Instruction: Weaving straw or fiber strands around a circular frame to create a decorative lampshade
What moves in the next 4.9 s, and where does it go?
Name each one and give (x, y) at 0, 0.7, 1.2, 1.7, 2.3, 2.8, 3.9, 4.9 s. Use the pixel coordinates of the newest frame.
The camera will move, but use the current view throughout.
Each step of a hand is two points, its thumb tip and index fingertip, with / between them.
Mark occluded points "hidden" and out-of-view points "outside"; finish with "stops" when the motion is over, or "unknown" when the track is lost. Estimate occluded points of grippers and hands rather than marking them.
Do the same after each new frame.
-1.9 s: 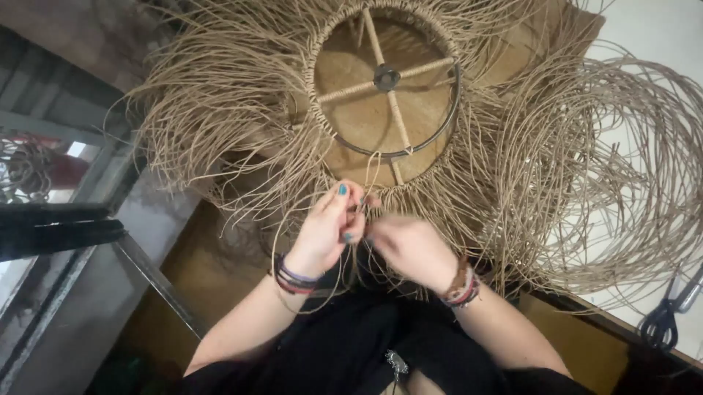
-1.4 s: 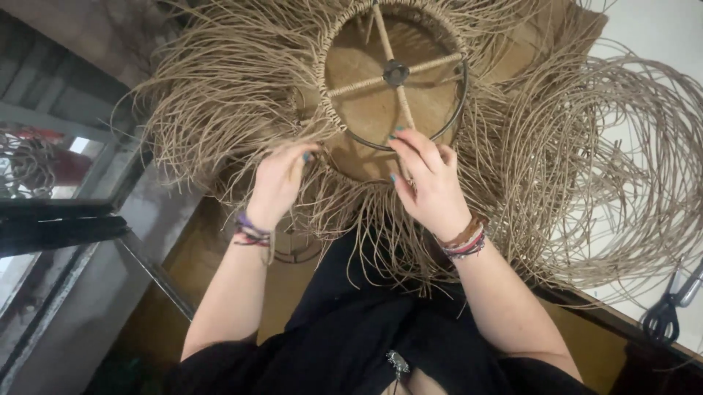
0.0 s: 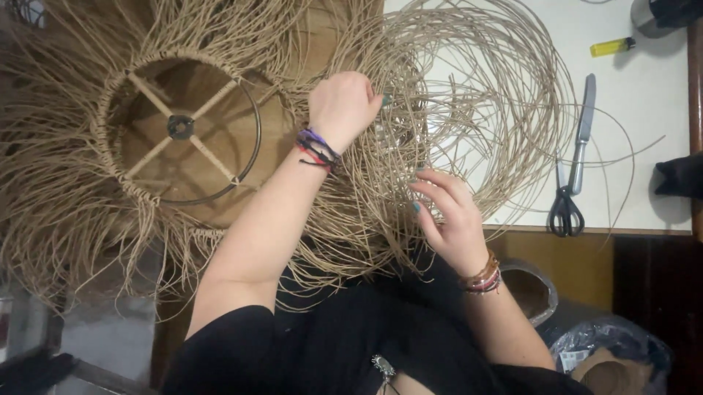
tan fiber strand: hidden hidden hidden (351, 123) (350, 223) (385, 268) (400, 258) (377, 313)
left hand: (386, 91)/(369, 111) (390, 28)/(393, 45) (372, 94)/(341, 102) (347, 61)/(352, 75) (292, 164)/(309, 144) (378, 287)/(392, 297) (370, 244)/(385, 254) (322, 231)/(339, 252)
right hand: (419, 201)/(411, 185) (426, 197)/(420, 183) (415, 201)/(409, 186) (413, 216)/(400, 198) (444, 223)/(424, 251) (420, 204)/(402, 215) (437, 217)/(419, 228) (354, 265)/(339, 258)

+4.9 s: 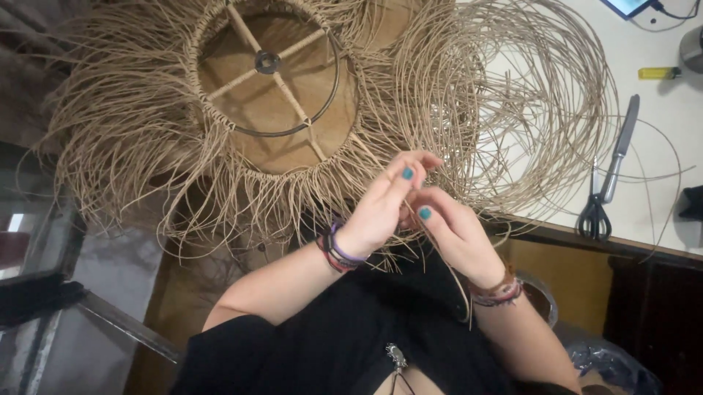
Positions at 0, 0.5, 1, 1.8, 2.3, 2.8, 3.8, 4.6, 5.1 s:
tan fiber strand: (437, 250) (405, 239) (434, 253) (422, 261) (408, 217) (464, 252) (320, 231) (311, 212) (278, 120)
left hand: (403, 162)/(413, 186) (377, 159)/(416, 171) (426, 175)/(452, 159) (413, 172)/(443, 189) (356, 151)/(361, 168) (426, 262)/(432, 200) (232, 250)/(233, 255) (236, 203)/(257, 180) (270, 137)/(264, 99)
right hand: (418, 207)/(401, 201) (421, 196)/(409, 204) (426, 191)/(410, 200) (412, 215)/(400, 221) (432, 230)/(421, 234) (436, 249)/(426, 244) (404, 221)/(405, 234) (348, 190)/(331, 191) (288, 112)/(284, 110)

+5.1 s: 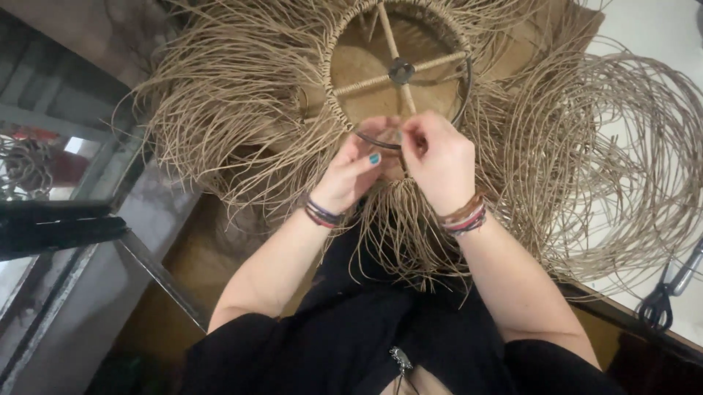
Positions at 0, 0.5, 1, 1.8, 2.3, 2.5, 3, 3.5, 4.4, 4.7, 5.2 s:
tan fiber strand: (395, 137) (404, 173) (422, 161) (436, 228) (384, 202) (392, 203) (412, 160) (402, 141) (345, 158) (307, 145) hidden
left hand: (383, 153)/(387, 112) (383, 216)/(394, 228) (427, 145)/(432, 141) (437, 194)/(444, 161) (298, 214)/(291, 206) (397, 229)/(393, 171) (417, 135)/(409, 135) (389, 73)/(391, 85) (334, 169)/(339, 183) (296, 144)/(317, 142) (336, 210)/(362, 208)
right hand: (407, 132)/(405, 130) (425, 188)/(408, 181) (432, 182)/(432, 167) (416, 194)/(410, 184) (417, 186)/(405, 189) (409, 184)/(397, 186) (423, 175)/(417, 175) (413, 183)/(408, 186) (417, 155)/(404, 136) (412, 158)/(403, 138) (454, 224)/(457, 193)

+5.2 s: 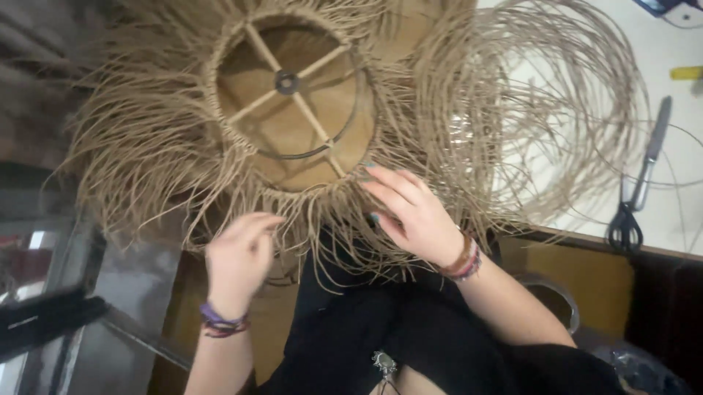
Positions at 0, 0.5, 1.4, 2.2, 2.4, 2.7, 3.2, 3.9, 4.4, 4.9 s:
tan fiber strand: hidden hidden (455, 106) (450, 200) (461, 197) (459, 204) (492, 246) (478, 271) (555, 277) (458, 240)
left hand: (262, 232)/(285, 223) (455, 68)/(446, 76) (458, 45)/(480, 9) (359, 98)/(346, 51) (337, 97)/(338, 64) (402, 223)/(423, 206) (457, 290)/(468, 298) (457, 164)/(475, 176) (524, 257)/(545, 214) (371, 144)/(390, 154)
right hand: (375, 212)/(364, 183) (501, 213)/(495, 194) (476, 189)/(480, 156) (526, 252)/(514, 249) (573, 210)/(551, 206) (521, 174)/(489, 169) (519, 177)/(496, 178) (534, 251)/(497, 244) (548, 205)/(517, 205) (508, 258)/(491, 254)

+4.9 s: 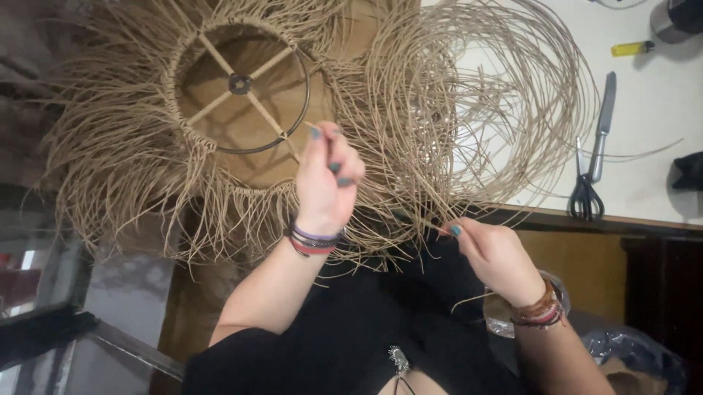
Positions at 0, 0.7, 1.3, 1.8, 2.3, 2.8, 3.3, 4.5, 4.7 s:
tan fiber strand: (406, 214) (430, 209) (373, 214) (369, 233) (315, 222) (303, 211) (291, 243) (274, 142) (263, 125)
left hand: (314, 128)/(331, 136) (380, 169)/(401, 188) (258, 164)/(271, 163) (364, 248)/(359, 207) (257, 229)/(271, 225) (249, 218)/(266, 212) (231, 253)/(260, 232) (274, 145)/(285, 135) (277, 132)/(280, 130)
right hand: (458, 229)/(445, 228) (405, 211)/(410, 203) (477, 239)/(470, 244) (374, 232)/(367, 230) (373, 220)/(382, 234) (372, 204)/(363, 211) (334, 193)/(321, 198) (300, 169)/(298, 164) (305, 162)/(300, 150)

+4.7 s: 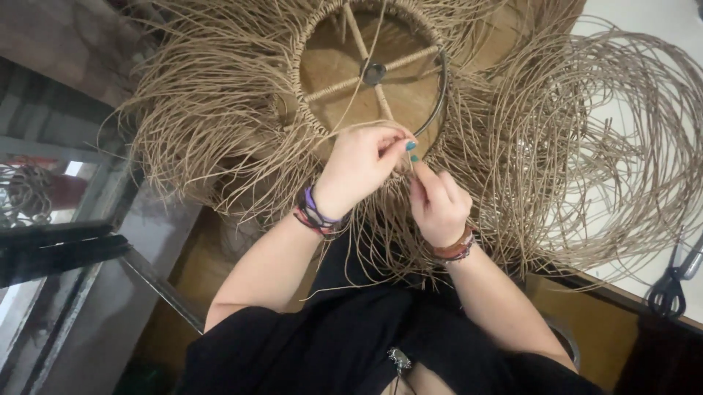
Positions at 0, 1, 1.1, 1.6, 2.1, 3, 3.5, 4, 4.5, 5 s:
tan fiber strand: (390, 127) (388, 178) (387, 177) (383, 177) (374, 162) (375, 135) (351, 187) (329, 157) (257, 185) hidden
left hand: (409, 143)/(410, 141) (383, 199)/(381, 168) (375, 208)/(384, 185) (383, 207)/(383, 171) (387, 153)/(389, 141) (359, 74)/(354, 94) (343, 171)/(352, 191) (323, 156)/(332, 169) (249, 191)/(274, 183) (366, 200)/(387, 199)
right hand: (414, 177)/(414, 163) (397, 178)/(389, 180) (396, 179)/(386, 180) (391, 176)/(379, 180) (397, 165)/(391, 165) (393, 177)/(392, 181) (388, 221)/(389, 223) (392, 147)/(372, 137) (339, 145)/(368, 152) (421, 212)/(425, 178)

